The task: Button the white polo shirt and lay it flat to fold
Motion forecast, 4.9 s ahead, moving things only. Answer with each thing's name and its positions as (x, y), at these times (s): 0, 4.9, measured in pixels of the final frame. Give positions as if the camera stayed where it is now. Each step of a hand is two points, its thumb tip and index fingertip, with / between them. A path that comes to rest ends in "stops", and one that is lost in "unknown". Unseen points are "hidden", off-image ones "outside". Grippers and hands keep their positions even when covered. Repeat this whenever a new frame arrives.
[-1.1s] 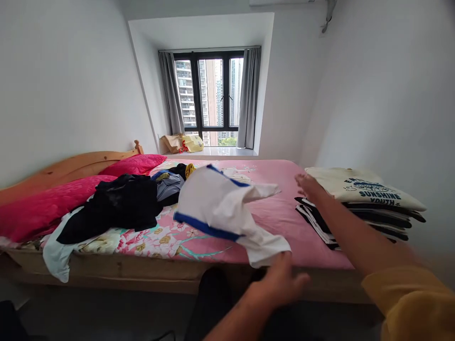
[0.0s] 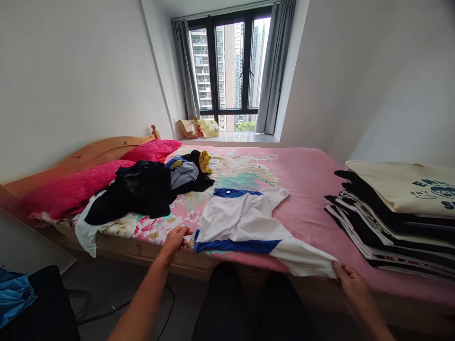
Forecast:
white polo shirt with blue trim: (242, 220) (294, 277)
right hand: (332, 261)/(330, 263) (379, 256)/(372, 251)

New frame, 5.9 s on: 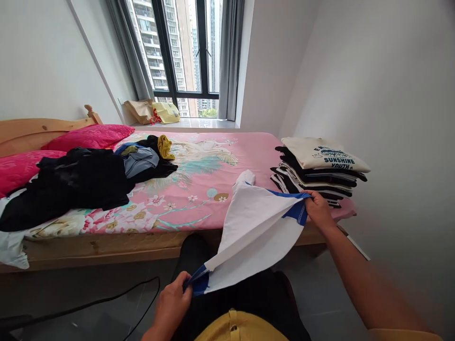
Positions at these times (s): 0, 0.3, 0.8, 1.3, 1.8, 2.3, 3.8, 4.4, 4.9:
white polo shirt with blue trim: (252, 232) (243, 206) (222, 192) (208, 183) (209, 199) (210, 192) (206, 197) stops
left hand: (188, 284)/(192, 286) (183, 253)/(190, 251) unknown
right hand: (303, 196)/(300, 193) (321, 145)/(320, 136) unknown

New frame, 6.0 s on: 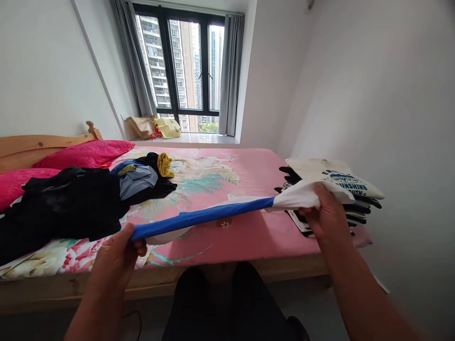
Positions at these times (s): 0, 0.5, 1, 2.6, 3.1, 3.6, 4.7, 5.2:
white polo shirt with blue trim: (220, 211) (225, 217) (230, 223) hidden (209, 237) (224, 252) (227, 252) (241, 252)

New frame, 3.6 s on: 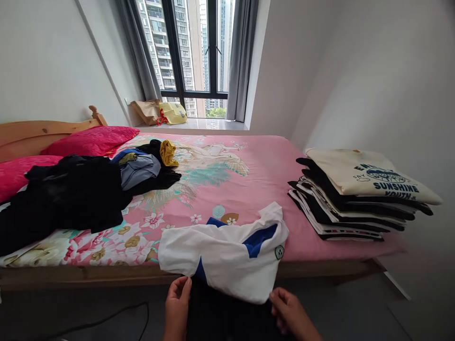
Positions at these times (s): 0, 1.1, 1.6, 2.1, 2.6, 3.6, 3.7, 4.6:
white polo shirt with blue trim: (229, 258) (231, 262) (250, 271) (248, 277) (250, 279) (238, 245) stops
left hand: (191, 279)/(187, 279) (254, 263)/(249, 252) (236, 224)/(232, 225) (229, 225)/(227, 233) (222, 225)/(213, 232) (216, 237)/(218, 227) (213, 234)/(214, 226) (237, 218)/(239, 214)
right hand: (269, 288)/(276, 301) (268, 237)/(262, 236) (266, 231)/(268, 224) (262, 248)/(261, 232) (295, 219)/(285, 208) (276, 216)/(272, 213) (282, 218)/(279, 217) (245, 226)/(248, 225)

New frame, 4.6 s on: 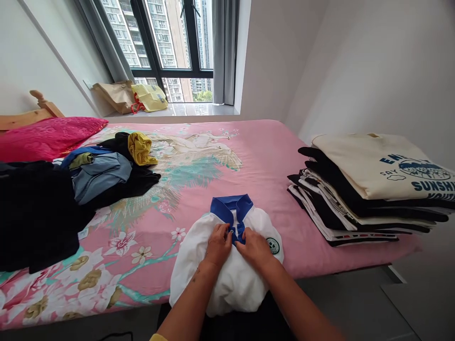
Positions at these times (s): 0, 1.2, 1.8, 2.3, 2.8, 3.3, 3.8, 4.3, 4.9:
white polo shirt with blue trim: (229, 267) (219, 236) (217, 233) (218, 238) (219, 234) stops
left hand: (229, 232)/(231, 226) (216, 200)/(216, 202) (216, 219)/(218, 217) (215, 217)/(217, 218) (216, 214)/(218, 217) (217, 214)/(217, 215) (219, 212)/(216, 212) stops
right hand: (239, 241)/(243, 239) (221, 193)/(221, 200) (222, 220)/(224, 215) (227, 216)/(226, 215) (222, 212)/(222, 215) stops

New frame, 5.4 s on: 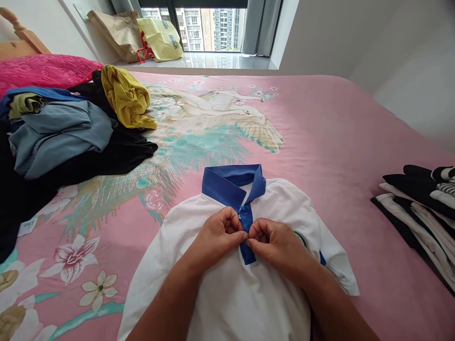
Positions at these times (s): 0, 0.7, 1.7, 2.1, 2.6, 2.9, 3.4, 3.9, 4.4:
left hand: (248, 235)/(238, 228) (229, 220)/(239, 211) (237, 220)/(240, 204) (236, 220)/(240, 209) (238, 217)/(236, 214) (240, 220)/(239, 216) (238, 221)/(232, 215) (238, 222)/(232, 214) (240, 219)/(240, 219)
right hand: (250, 240)/(252, 243) (244, 222)/(245, 216) (250, 219)/(248, 220) (250, 219)/(246, 220) (252, 213)/(245, 217) (247, 220)/(246, 219) (249, 221)/(247, 220) (249, 223)/(247, 223) (246, 216)/(255, 223)

